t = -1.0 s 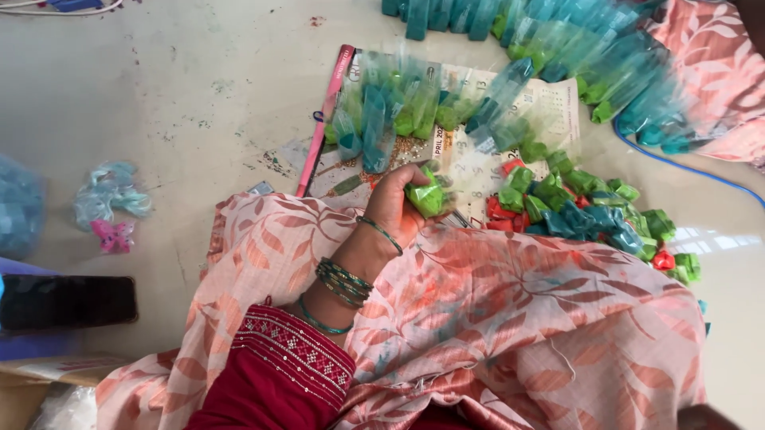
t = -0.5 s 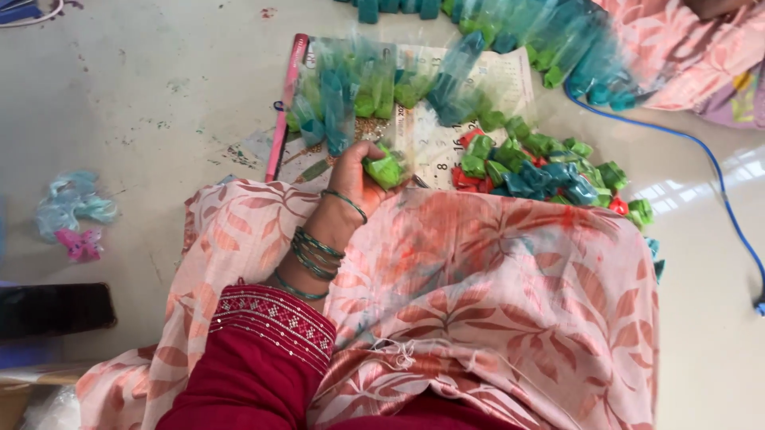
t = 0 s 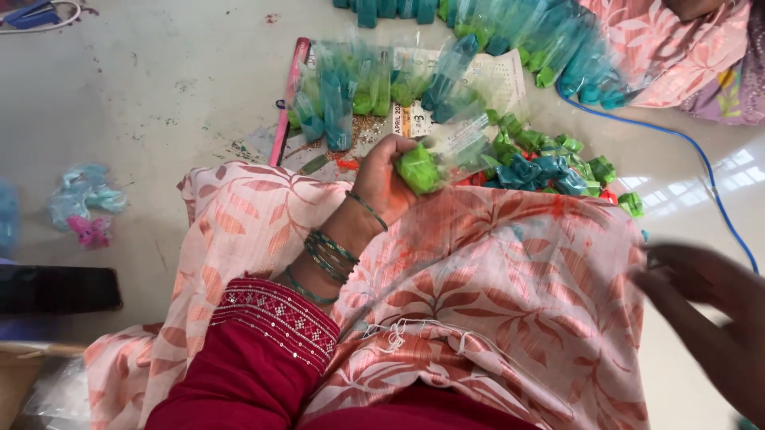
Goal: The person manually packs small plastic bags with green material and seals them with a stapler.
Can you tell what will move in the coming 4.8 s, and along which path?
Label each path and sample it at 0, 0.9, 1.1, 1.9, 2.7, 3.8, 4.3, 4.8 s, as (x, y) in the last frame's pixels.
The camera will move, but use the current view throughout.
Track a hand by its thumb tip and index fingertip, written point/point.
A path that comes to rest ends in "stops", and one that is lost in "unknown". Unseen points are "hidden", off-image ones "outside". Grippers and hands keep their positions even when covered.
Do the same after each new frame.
clear plastic bag of green powder: (430, 162) (437, 171) (433, 172) (428, 186) (428, 183) (424, 186) (428, 186) (431, 168)
black smartphone: (55, 290) (55, 290) (55, 290) (31, 290) (81, 287) hidden hidden hidden
left hand: (406, 144)/(430, 141) (368, 163)/(370, 157) (257, 181)/(263, 180) (114, 287)/(101, 263) (87, 295)/(66, 282) unknown
right hand: (623, 276)/(631, 233) (447, 155)/(454, 162) (445, 157)/(453, 164) (440, 163)/(446, 170) (439, 164)/(445, 169) (436, 166)/(441, 170) (435, 167)/(440, 170) (437, 154)/(442, 157)

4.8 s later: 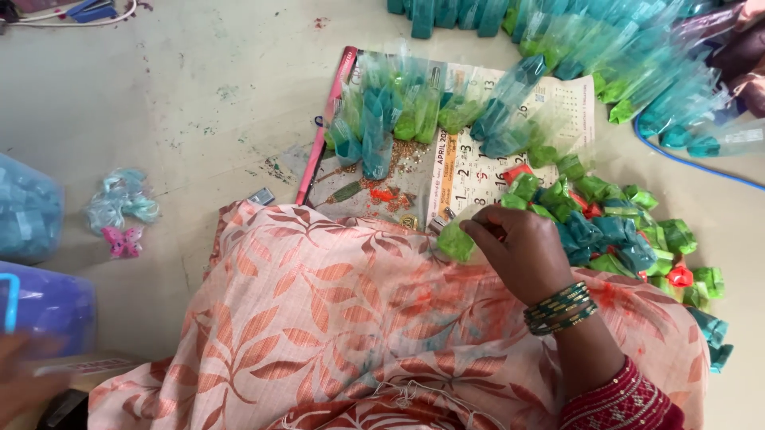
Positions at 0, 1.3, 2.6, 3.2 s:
clear plastic bag of green powder: (459, 239) (440, 153) (415, 140) (423, 139)
right hand: (468, 226)/(475, 226) (471, 136)/(475, 125) (424, 182)/(438, 163) (430, 174)/(430, 159)

